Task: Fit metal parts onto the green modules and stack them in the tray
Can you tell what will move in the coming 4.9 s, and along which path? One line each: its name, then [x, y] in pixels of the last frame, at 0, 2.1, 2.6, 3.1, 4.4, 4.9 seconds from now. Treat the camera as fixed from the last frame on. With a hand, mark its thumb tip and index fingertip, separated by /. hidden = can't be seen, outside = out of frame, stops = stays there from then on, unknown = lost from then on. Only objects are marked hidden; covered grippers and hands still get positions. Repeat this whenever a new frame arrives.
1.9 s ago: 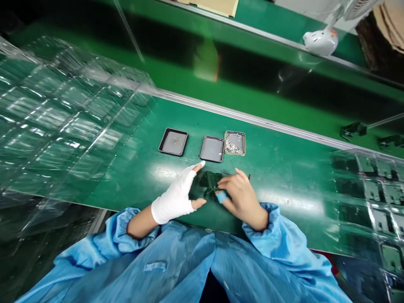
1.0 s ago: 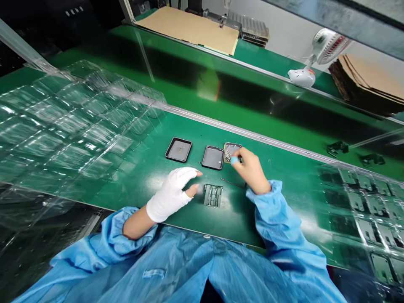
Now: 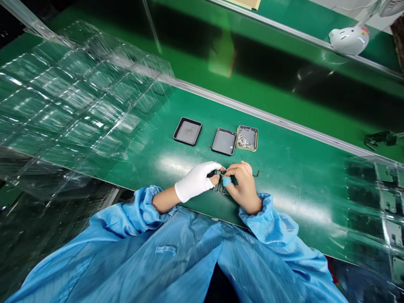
green module: hidden hidden hidden [121, 70] [216, 180] [216, 177]
left hand: [219, 176]/[224, 172] [58, 59]/[69, 63] [97, 34]/[93, 33] [124, 88]/[112, 63] [219, 184]/[213, 185] [221, 209]/[212, 192]

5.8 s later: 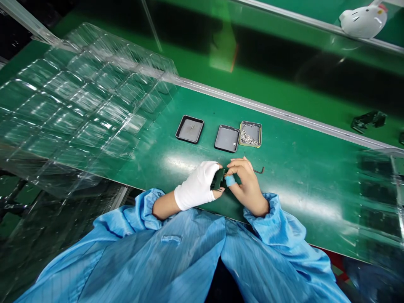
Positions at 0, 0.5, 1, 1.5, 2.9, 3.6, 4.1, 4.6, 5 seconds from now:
left hand: [220, 186]/[222, 169] [222, 173]/[228, 166] [224, 179]/[225, 166] [219, 173]/[219, 157] [225, 185]/[215, 188] [218, 180]/[224, 163] [216, 180]/[224, 165] [214, 170]/[215, 170] [218, 166]/[219, 150]
right hand: [230, 176]/[227, 177] [228, 174]/[227, 175] [232, 172]/[229, 169] [235, 137]/[233, 139] [223, 187]/[224, 187] [230, 172]/[228, 173] [233, 171]/[226, 170] [226, 175]/[218, 173] [230, 169]/[227, 169]

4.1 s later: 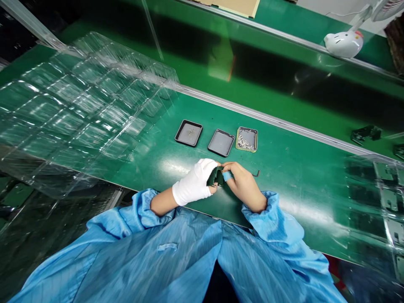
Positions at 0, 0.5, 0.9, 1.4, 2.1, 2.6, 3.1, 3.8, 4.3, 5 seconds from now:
green module: [216, 177] [214, 180] [214, 174] [219, 174] [220, 175] [219, 175] [222, 172] [223, 178] [221, 184] [219, 178]
black hex key: [256, 175] [256, 175] [256, 175] [235, 170] [231, 170] [231, 170] [251, 169] stops
left hand: [214, 183]/[221, 168] [212, 173]/[212, 173] [215, 168]/[216, 153] [213, 182]/[215, 164] [212, 184]/[215, 166] [212, 184]/[215, 166] [218, 190]/[219, 158] [217, 188]/[224, 168] [223, 173]/[215, 180] [219, 173]/[225, 169]
right hand: [229, 174]/[223, 173] [223, 178]/[215, 176] [227, 172]/[224, 172] [242, 173]/[235, 172] [236, 178]/[230, 177] [237, 182]/[229, 181] [229, 178]/[230, 179] [251, 136]/[247, 134] [226, 179]/[223, 180] [227, 172]/[225, 173]

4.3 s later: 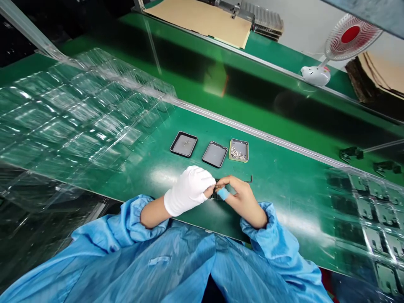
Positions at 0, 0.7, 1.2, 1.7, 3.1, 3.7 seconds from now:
green module: [215, 194] [213, 189] [213, 189] [214, 190] [313, 142] [321, 142]
left hand: [216, 183]/[209, 190] [213, 183]/[218, 179] [212, 183]/[218, 179] [215, 180]/[217, 179] [198, 176]/[200, 175] [181, 154]/[183, 155]
right hand: [219, 189]/[216, 189] [220, 182]/[218, 183] [219, 184]/[218, 184] [219, 183]/[218, 184] [341, 129]/[330, 140] [214, 167]/[213, 168]

